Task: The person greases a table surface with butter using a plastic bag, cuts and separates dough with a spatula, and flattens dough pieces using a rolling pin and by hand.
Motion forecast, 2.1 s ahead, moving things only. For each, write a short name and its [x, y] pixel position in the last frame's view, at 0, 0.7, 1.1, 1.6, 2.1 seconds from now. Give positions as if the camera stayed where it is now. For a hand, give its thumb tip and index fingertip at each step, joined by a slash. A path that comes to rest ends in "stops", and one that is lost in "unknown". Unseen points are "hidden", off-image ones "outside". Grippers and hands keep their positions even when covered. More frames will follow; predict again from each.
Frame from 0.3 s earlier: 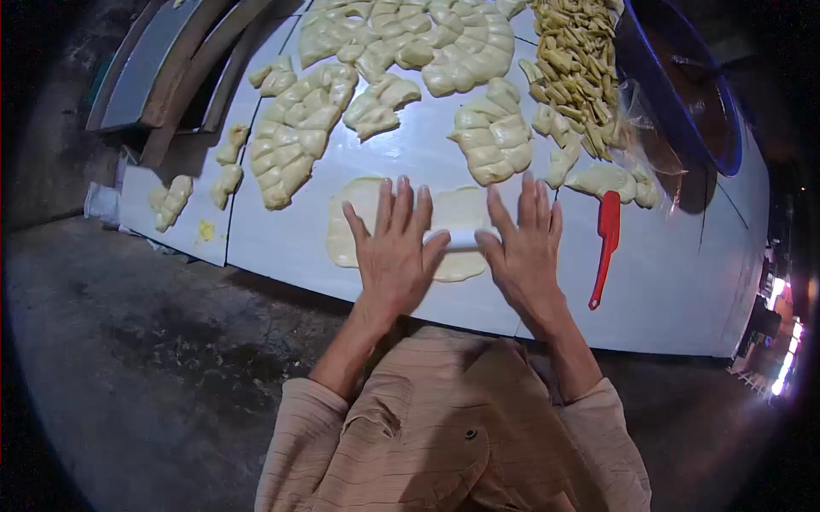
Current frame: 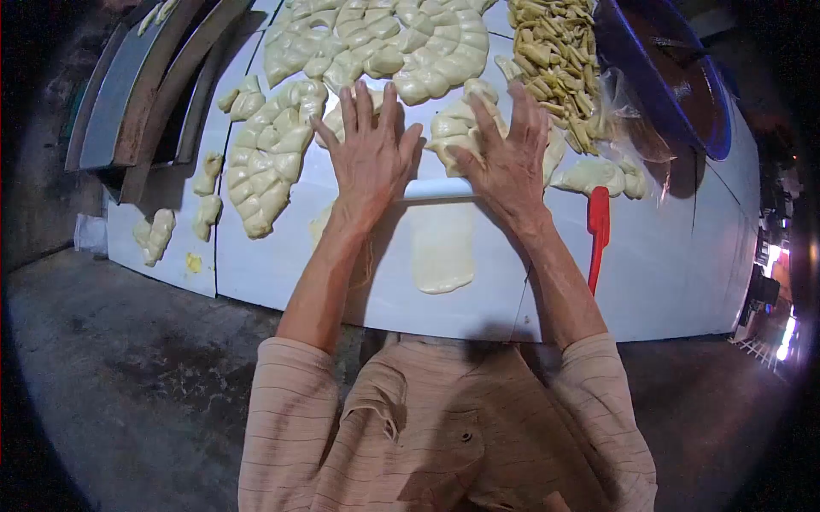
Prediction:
white rolling pin: [438, 189] [545, 173] [547, 192] stops
cluster of cut dough pieces: [464, 131] [464, 131] [464, 131] [482, 124] [476, 124]
left hand: [412, 127]/[389, 87] [438, 242]/[428, 197] [454, 242]/[436, 190] [470, 145]/[450, 126] [444, 247]/[432, 190]
right hand: [457, 151]/[474, 101] [546, 231]/[560, 203] [470, 220]/[482, 189] [506, 150]/[516, 128] [449, 228]/[457, 183]

